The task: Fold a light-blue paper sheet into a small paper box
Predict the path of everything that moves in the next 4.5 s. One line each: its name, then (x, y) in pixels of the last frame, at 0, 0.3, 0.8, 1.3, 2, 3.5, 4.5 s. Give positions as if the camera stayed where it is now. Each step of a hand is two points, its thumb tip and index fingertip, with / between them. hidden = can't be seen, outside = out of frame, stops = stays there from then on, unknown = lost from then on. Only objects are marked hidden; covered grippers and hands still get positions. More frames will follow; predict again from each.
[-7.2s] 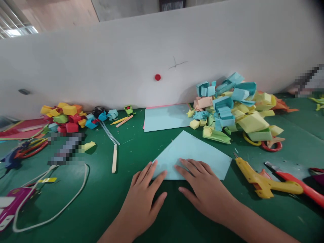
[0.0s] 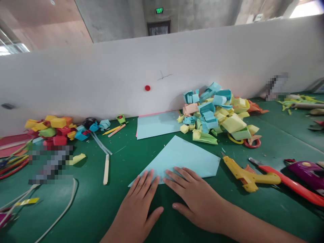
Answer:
light-blue paper sheet: (180, 158) (179, 159) (181, 160) (181, 160) (180, 163) (173, 167) (176, 167)
left hand: (160, 205)/(161, 178) (163, 211)/(161, 178) (156, 208)/(153, 179) (146, 204)/(147, 183) (143, 208)/(147, 194) (136, 212)/(145, 208) (152, 218)/(162, 198)
right hand: (174, 205)/(163, 180) (174, 205)/(163, 181) (174, 204)/(163, 182) (176, 203)/(163, 184) (176, 202)/(166, 184) (195, 174)/(186, 162) (190, 175)/(187, 167)

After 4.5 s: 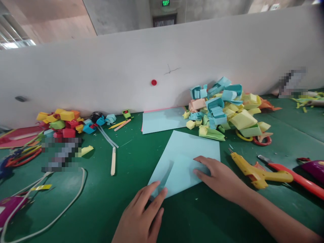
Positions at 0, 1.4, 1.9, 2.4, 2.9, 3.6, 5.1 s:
light-blue paper sheet: (182, 161) (189, 156) (189, 153) (189, 150) (188, 150) (189, 151) (191, 150)
left hand: (158, 207)/(168, 189) (158, 208)/(165, 191) (161, 211)/(165, 190) (161, 210)/(165, 189) (163, 213)/(165, 190) (162, 211)/(166, 192) (161, 199)/(171, 176)
right hand: (196, 169)/(193, 162) (175, 186)/(170, 166) (175, 187)/(169, 163) (174, 185)/(168, 161) unknown

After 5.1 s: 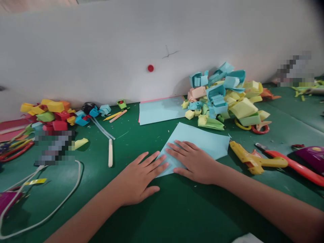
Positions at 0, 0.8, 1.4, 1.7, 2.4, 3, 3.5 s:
light-blue paper sheet: (190, 140) (191, 140) (189, 146) (189, 146) (188, 146) (179, 148) (181, 151)
left hand: (160, 188)/(170, 166) (147, 188)/(162, 174) (148, 188)/(160, 175) (148, 187)/(161, 172) (147, 187)/(160, 172) (141, 188)/(153, 177) (142, 174)/(143, 171)
right hand: (174, 172)/(167, 151) (171, 175)/(166, 151) (159, 229)/(152, 174) (176, 210)/(166, 169) (210, 180)/(197, 156) (202, 187)/(189, 159) (218, 191)/(201, 166)

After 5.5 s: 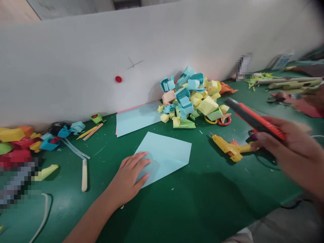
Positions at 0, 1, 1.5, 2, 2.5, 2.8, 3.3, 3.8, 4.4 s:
light-blue paper sheet: (162, 155) (161, 160) stops
orange and black utility knife: (256, 121) (162, 145) (158, 146) (157, 136) (157, 148) (155, 150) stops
left hand: (147, 174)/(152, 163) (151, 176)/(154, 164) (151, 176)/(154, 164) (152, 175)/(153, 162) (152, 175)/(149, 157) stops
right hand: (250, 131)/(246, 122) (166, 148)/(168, 147) (161, 149)/(169, 149) (163, 144)/(162, 138) (163, 150)/(163, 148) (161, 152)/(161, 150) (161, 153)/(164, 152) stops

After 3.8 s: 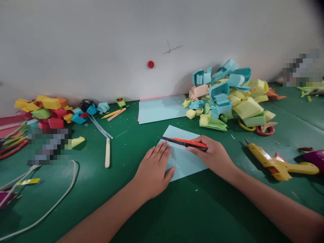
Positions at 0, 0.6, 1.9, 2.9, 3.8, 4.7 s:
orange and black utility knife: (186, 143) (186, 143) (189, 146) (193, 147) (194, 148) (197, 149)
right hand: (189, 147)/(192, 147) (190, 147)/(191, 147) (193, 151)/(196, 150) (197, 153)/(199, 151) (199, 153)/(201, 151) (202, 154)/(204, 153)

